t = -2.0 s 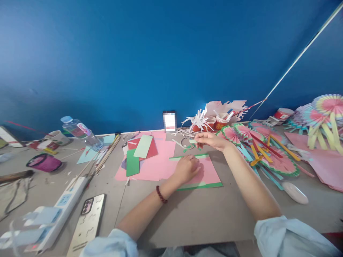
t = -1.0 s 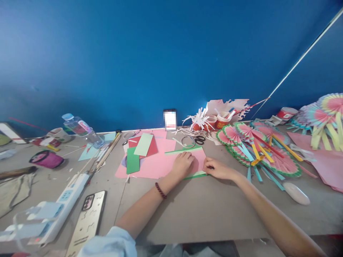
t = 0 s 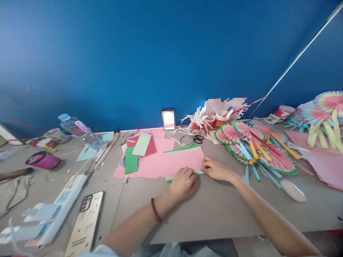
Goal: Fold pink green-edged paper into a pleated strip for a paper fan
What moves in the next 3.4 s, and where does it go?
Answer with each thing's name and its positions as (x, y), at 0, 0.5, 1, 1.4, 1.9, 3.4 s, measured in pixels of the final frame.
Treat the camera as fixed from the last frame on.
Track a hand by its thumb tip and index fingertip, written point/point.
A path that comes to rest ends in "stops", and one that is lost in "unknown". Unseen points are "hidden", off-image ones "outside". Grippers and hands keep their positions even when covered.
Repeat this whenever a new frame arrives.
right hand: (201, 168)/(205, 173) (202, 168)/(205, 174) (206, 168)/(211, 173) (207, 167)/(211, 173) (207, 167)/(212, 172) (208, 167)/(207, 154)

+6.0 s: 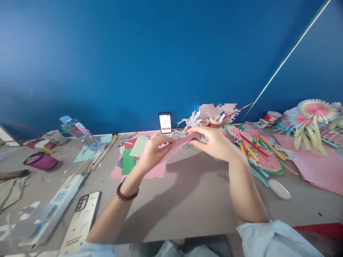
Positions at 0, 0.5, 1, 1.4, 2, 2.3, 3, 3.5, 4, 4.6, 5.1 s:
pink paper sheet with green edges: (178, 145) (179, 144) (176, 151) stops
left hand: (171, 144)/(176, 143) (179, 140)/(178, 132) (172, 168)/(174, 167) (171, 171)/(172, 171) (171, 168)/(174, 169) (171, 167)/(173, 169) (171, 167)/(173, 168) (171, 166)/(174, 169) (187, 177)/(190, 171) (190, 177)/(192, 168) (190, 178)/(193, 168)

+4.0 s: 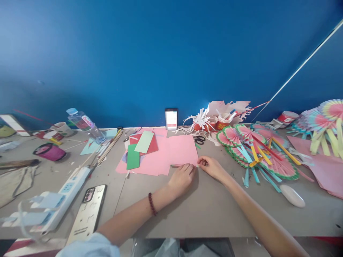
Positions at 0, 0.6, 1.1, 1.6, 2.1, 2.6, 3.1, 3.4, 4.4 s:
left hand: (192, 176)/(196, 170) (195, 176)/(198, 168) (195, 177)/(198, 167) (195, 177)/(198, 167) (195, 175)/(196, 170) (193, 175)/(197, 171) (191, 176)/(195, 170) (188, 175)/(190, 169) (172, 172)/(178, 169)
right hand: (199, 165)/(198, 165) (207, 163)/(197, 162) (207, 164)/(197, 164) unknown

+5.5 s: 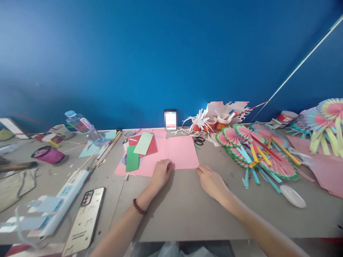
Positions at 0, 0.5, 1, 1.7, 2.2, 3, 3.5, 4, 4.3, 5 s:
pink paper sheet with green edges: (182, 153) (182, 153) (182, 153) (183, 153) (183, 152) (179, 154) (181, 176) (198, 199) (198, 198) (194, 204)
left hand: (172, 165)/(172, 167) (174, 172)/(177, 172) (183, 184)/(181, 169) (183, 184)/(183, 170) (172, 168)/(173, 167) (163, 158)/(159, 155) (165, 160)/(165, 154) (180, 172)/(178, 159) (178, 167)/(181, 166) (179, 169)/(178, 176)
right hand: (203, 176)/(196, 174) (203, 176)/(197, 175) (202, 176)/(196, 173) (200, 179)/(191, 170) (198, 176)/(192, 169) (190, 181)/(181, 178) (196, 170)/(191, 160) (192, 172)/(188, 170) (194, 169)/(192, 172) (189, 174)/(192, 178)

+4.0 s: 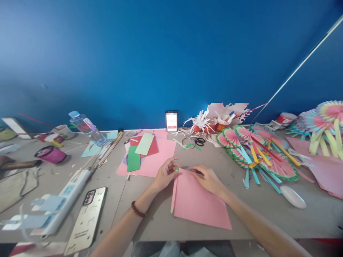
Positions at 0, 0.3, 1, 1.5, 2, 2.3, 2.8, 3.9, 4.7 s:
pink paper sheet with green edges: (199, 199) (199, 198) (195, 204) (197, 212) (196, 213) (196, 210) (196, 213) (193, 208) (188, 191)
left hand: (182, 172)/(179, 160) (180, 167)/(182, 167) (180, 169)/(180, 176) (185, 175)/(179, 184) (184, 174)/(179, 183) (183, 174)/(178, 182) (183, 175)/(176, 184) (182, 174)/(176, 183) (173, 164)/(172, 161)
right hand: (193, 172)/(189, 170) (195, 169)/(193, 173) (191, 174)/(193, 178) (186, 172)/(185, 173) (184, 170)/(184, 173) (186, 167)/(187, 171) (184, 172)/(187, 176) (185, 170)/(187, 174) (193, 159)/(191, 162)

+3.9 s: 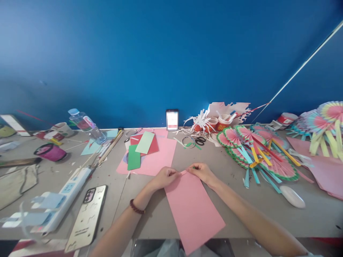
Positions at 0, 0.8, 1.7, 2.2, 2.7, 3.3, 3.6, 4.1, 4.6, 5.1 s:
pink paper sheet with green edges: (193, 207) (189, 190) stops
left hand: (183, 173)/(177, 182) (173, 163)/(173, 160) (170, 164)/(175, 163) (174, 167)/(178, 165) (182, 175)/(181, 164) (185, 174)/(182, 162) stops
right hand: (186, 169)/(188, 173) (194, 158)/(192, 161) (194, 159)/(192, 161) (193, 164)/(188, 164) (189, 172)/(186, 163) (191, 171)/(188, 163) stops

